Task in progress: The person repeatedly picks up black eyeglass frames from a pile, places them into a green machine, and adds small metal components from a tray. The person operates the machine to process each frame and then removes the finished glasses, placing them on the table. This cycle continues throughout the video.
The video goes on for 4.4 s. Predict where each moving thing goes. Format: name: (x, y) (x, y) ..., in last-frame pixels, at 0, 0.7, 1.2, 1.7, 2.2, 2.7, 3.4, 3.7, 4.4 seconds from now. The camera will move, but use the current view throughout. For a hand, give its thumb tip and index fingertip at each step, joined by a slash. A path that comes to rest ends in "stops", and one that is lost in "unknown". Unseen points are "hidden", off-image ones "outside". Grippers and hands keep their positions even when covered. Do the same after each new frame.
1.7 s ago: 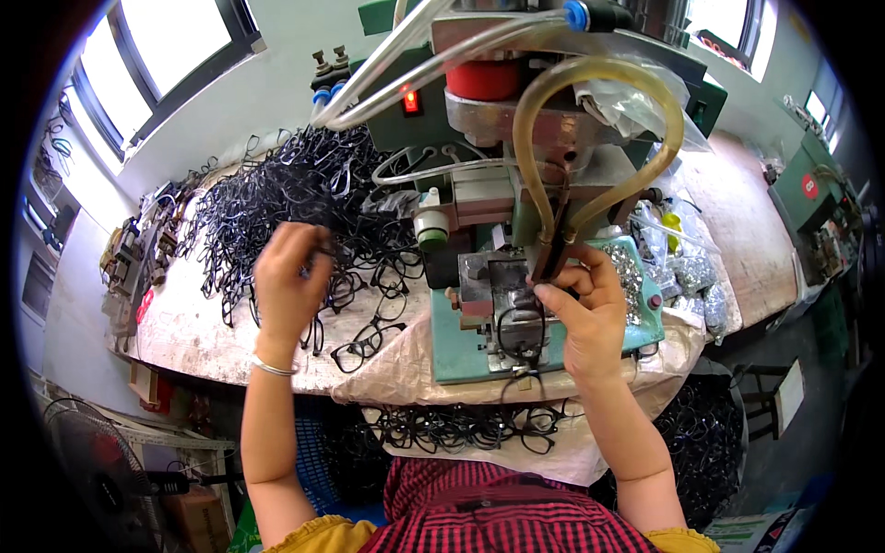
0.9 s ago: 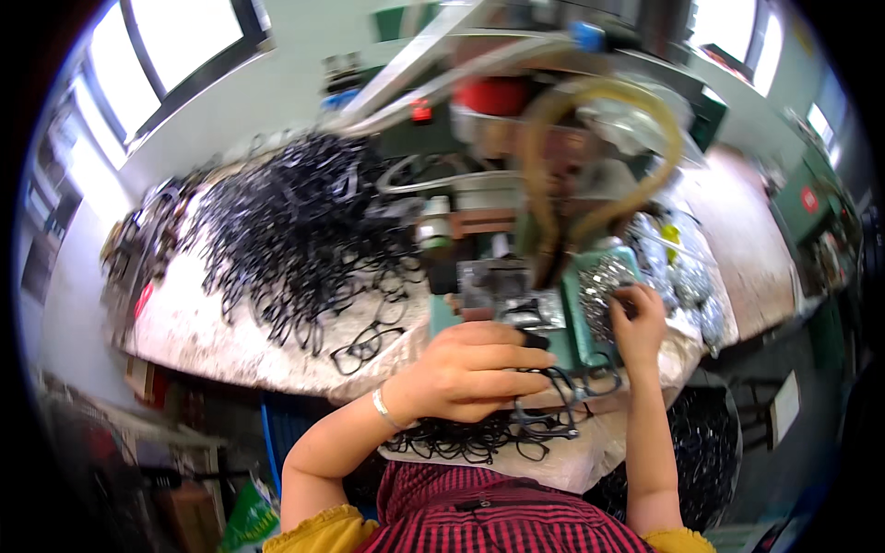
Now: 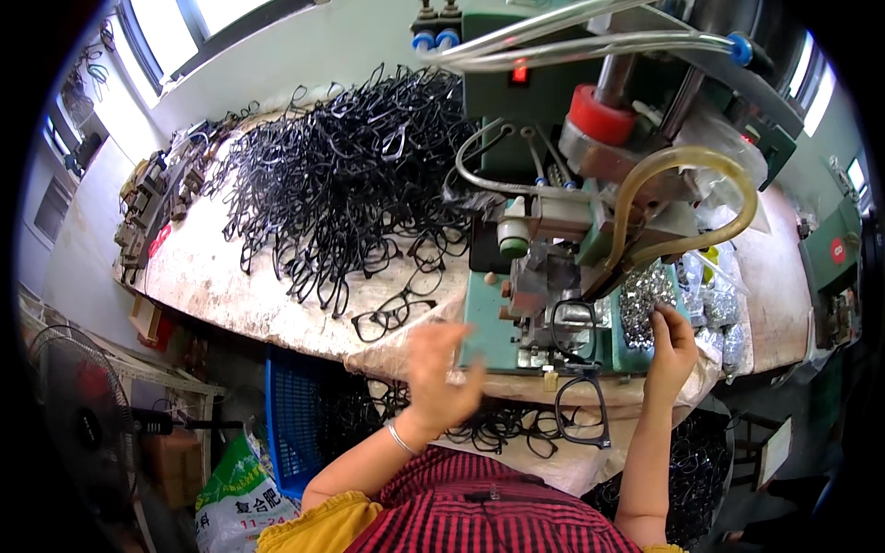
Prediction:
black eyeglass frame: (581, 373) (562, 370) (493, 383) (421, 274) (571, 417) (588, 372) (579, 381) stops
black eyeglass frame: (394, 315) (394, 315) (394, 315) (394, 315) (394, 315) (394, 315) (394, 315) (404, 311) (410, 304)
left hand: (484, 355)/(474, 319) (567, 416)/(579, 414) (494, 426)/(519, 457) (431, 204)/(474, 213) (582, 367)/(584, 399) (602, 351)/(605, 380) (431, 288)/(409, 252) (403, 310)/(408, 300) (403, 265)/(422, 278)
right hand: (656, 317)/(657, 307) (601, 289)/(622, 260) (587, 299)/(612, 256) (578, 298)/(620, 257) (639, 362)/(657, 329) (658, 314)/(663, 311) (654, 322)/(656, 316) (635, 300)/(638, 292) (618, 294)/(645, 256)

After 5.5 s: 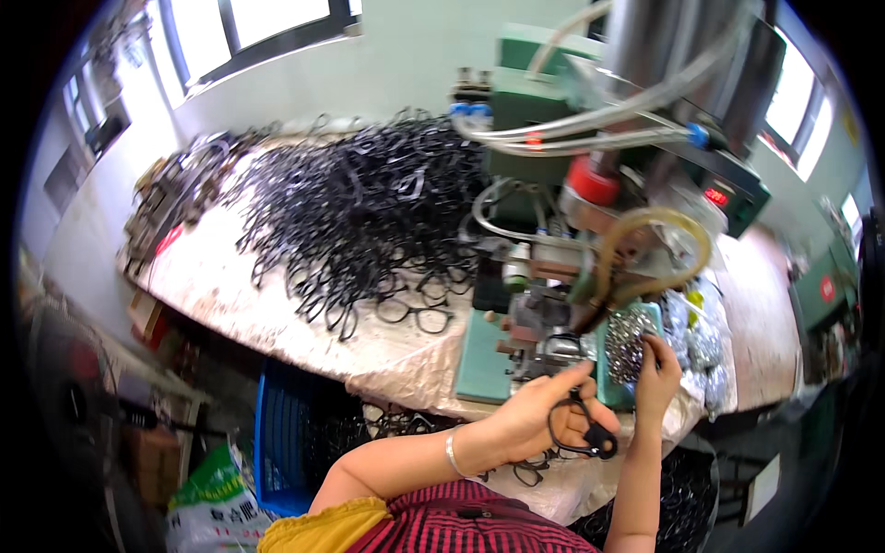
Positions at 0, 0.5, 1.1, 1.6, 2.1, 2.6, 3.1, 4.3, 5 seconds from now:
black eyeglass frame: (413, 317) (413, 317) (414, 311) (466, 311) (589, 381) (564, 400) (561, 406) (561, 406) hidden
black eyeglass frame: hidden hidden hidden hidden hidden hidden hidden (361, 318) (561, 380)
left hand: (578, 360)/(588, 394) (467, 299)/(444, 272) (405, 325)/(407, 319) (418, 313)/(418, 313) (543, 403)/(569, 388) (546, 411)/(574, 396) (488, 306)/(467, 284) (344, 306)/(358, 302) (585, 456)/(580, 430)
right hand: (647, 345)/(647, 338) (635, 345)/(636, 334) (626, 367)/(629, 356) (580, 331)/(605, 303) (608, 352)/(617, 331) (637, 348)/(638, 341) (637, 339)/(638, 327) (575, 334)/(605, 290) (630, 347)/(634, 340)

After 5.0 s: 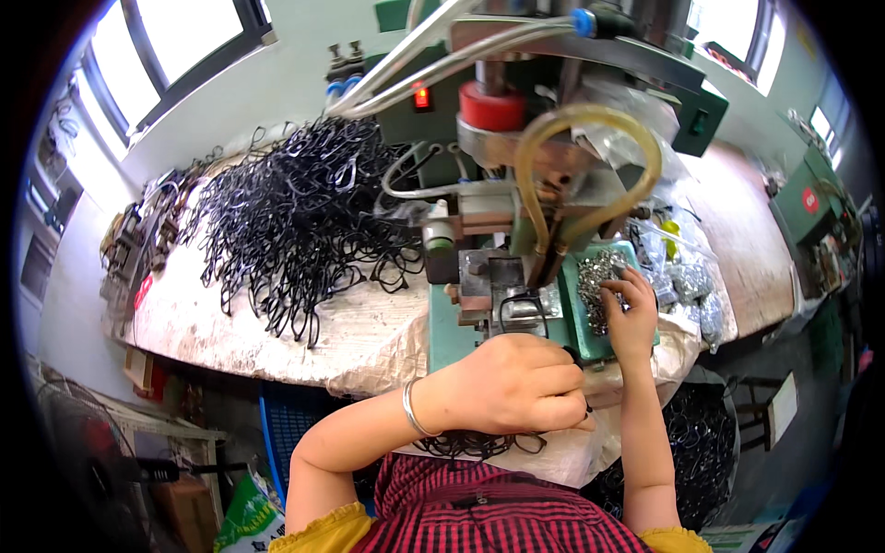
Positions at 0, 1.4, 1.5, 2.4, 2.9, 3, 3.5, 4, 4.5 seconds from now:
black eyeglass frame: (532, 346) (521, 371) (521, 371) hidden hidden hidden hidden hidden hidden
black eyeglass frame: hidden (291, 308) (295, 307) (471, 260) (353, 319) (354, 317) (375, 276) (522, 361) (530, 365)
bunch of black eyeglass frames: (470, 442) (470, 442) (470, 442) (470, 442) (470, 442) (470, 442) (470, 442) (470, 442) (442, 424)
left hand: (569, 425)/(555, 399) (305, 306)/(300, 299) (307, 307)/(301, 299) (441, 249)/(454, 194) (384, 303)/(364, 279) (349, 294)/(369, 291) (376, 240)/(399, 243) (532, 333)/(543, 362) (562, 454)/(554, 437)
right hand: (608, 295)/(611, 287) (554, 293)/(563, 271) (544, 287)/(556, 263) (604, 289)/(608, 280) (621, 286)/(618, 277) (597, 287)/(597, 276) (526, 293)/(552, 250) (633, 282)/(638, 265) (610, 294)/(610, 291)

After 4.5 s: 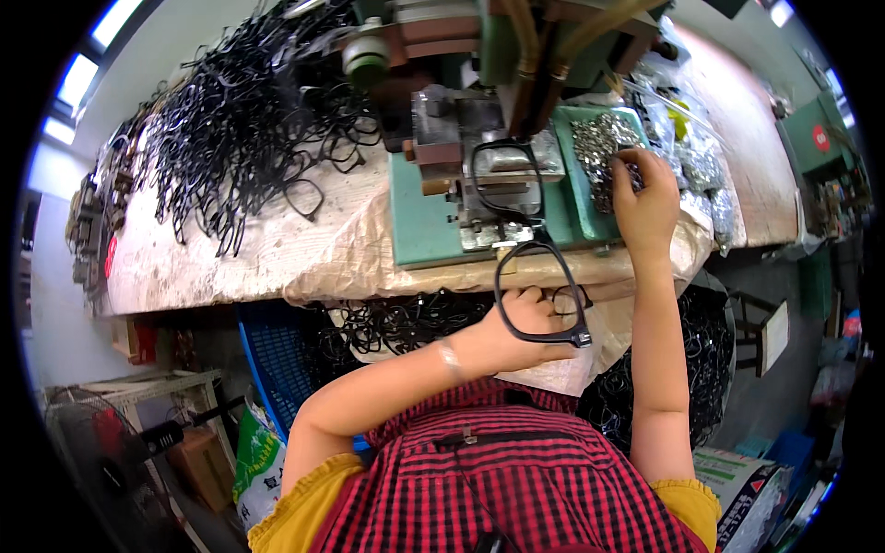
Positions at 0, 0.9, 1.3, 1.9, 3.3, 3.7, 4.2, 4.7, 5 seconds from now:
black eyeglass frame: (297, 194) (297, 194) (293, 193) (268, 222) (538, 230) (539, 232) (535, 250) stops
black eyeglass frame: hidden hidden hidden hidden hidden hidden hidden (233, 212) (247, 186)
left hand: (562, 358)/(552, 334) (279, 253)/(276, 248) (295, 183)/(281, 188) (270, 209)/(268, 209) (532, 260)/(557, 228) (537, 253)/(557, 227) (204, 265)/(199, 258) (252, 210)/(250, 209) (268, 182)/(266, 172)
right hand: (620, 164)/(619, 161) (618, 194)/(619, 181) (543, 140)/(565, 102) (533, 298)/(527, 255) (581, 269)/(574, 254) (586, 123)/(590, 123) (633, 157)/(630, 147) (639, 211)/(644, 202) (556, 142)/(570, 112)

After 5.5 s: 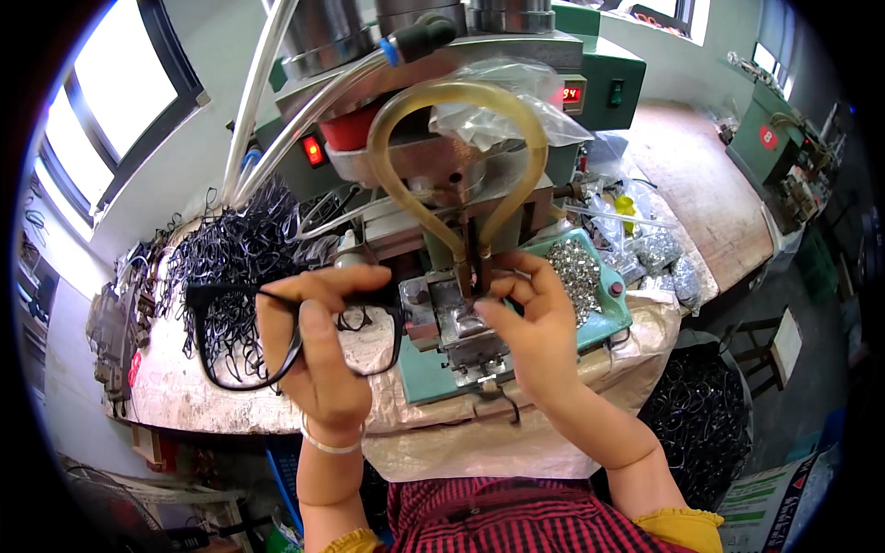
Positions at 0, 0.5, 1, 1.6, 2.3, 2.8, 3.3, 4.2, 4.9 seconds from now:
black eyeglass frame: (295, 332) (481, 371) (389, 440) stops
black eyeglass frame: hidden hidden hidden hidden (282, 311) (295, 370) (487, 375) stops
left hand: (312, 303)/(329, 299) (486, 351)/(505, 370) (331, 489)/(356, 359) (516, 517)/(476, 357) (283, 313)/(282, 304) (276, 348)/(304, 331) (493, 353)/(504, 372) (300, 368)/(303, 355) (292, 312)/(303, 312)
right hand: (481, 308)/(499, 258) (573, 285)/(576, 277) (536, 347)/(542, 335) (470, 423)/(461, 410) (499, 295)/(502, 270) (482, 311)/(499, 258) (573, 294)/(578, 285) (560, 255)/(558, 245) (496, 291)/(504, 269)

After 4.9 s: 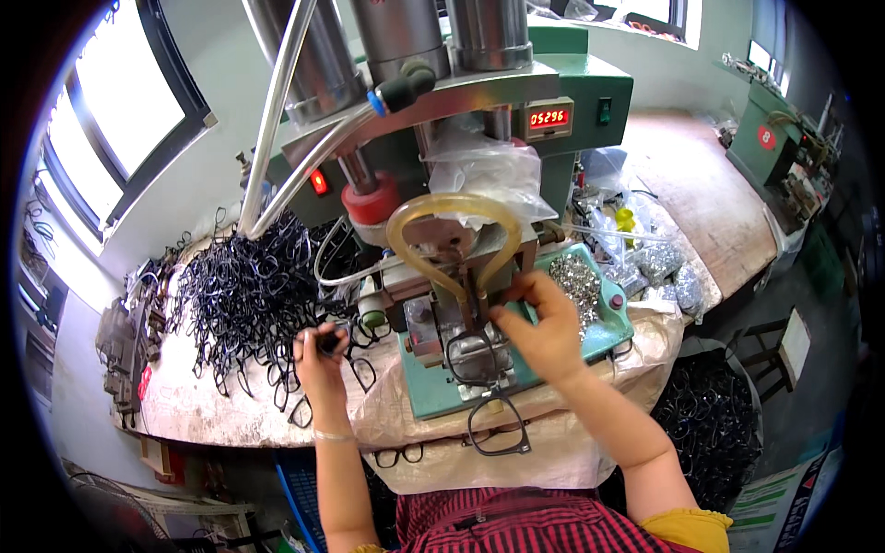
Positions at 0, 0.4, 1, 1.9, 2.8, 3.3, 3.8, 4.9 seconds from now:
black eyeglass frame: (346, 359) (295, 370) (301, 344) (484, 397) (487, 392) (487, 392) (487, 392) hidden
black eyeglass frame: hidden hidden hidden hidden (311, 374) (355, 366) (350, 369) (478, 406)
left hand: (304, 331)/(314, 331) (278, 345)/(316, 321) (284, 308)/(320, 295) (493, 374)/(505, 396) outside (347, 347)/(340, 349) (338, 358)/(339, 362) (503, 479)/(519, 467)
right hand: (498, 309)/(505, 288) (481, 318)/(493, 276) (467, 327)/(495, 275) (562, 309)/(566, 291) (573, 273)/(569, 264) (594, 321)/(596, 312) (495, 318)/(509, 279) (573, 292)/(571, 284)

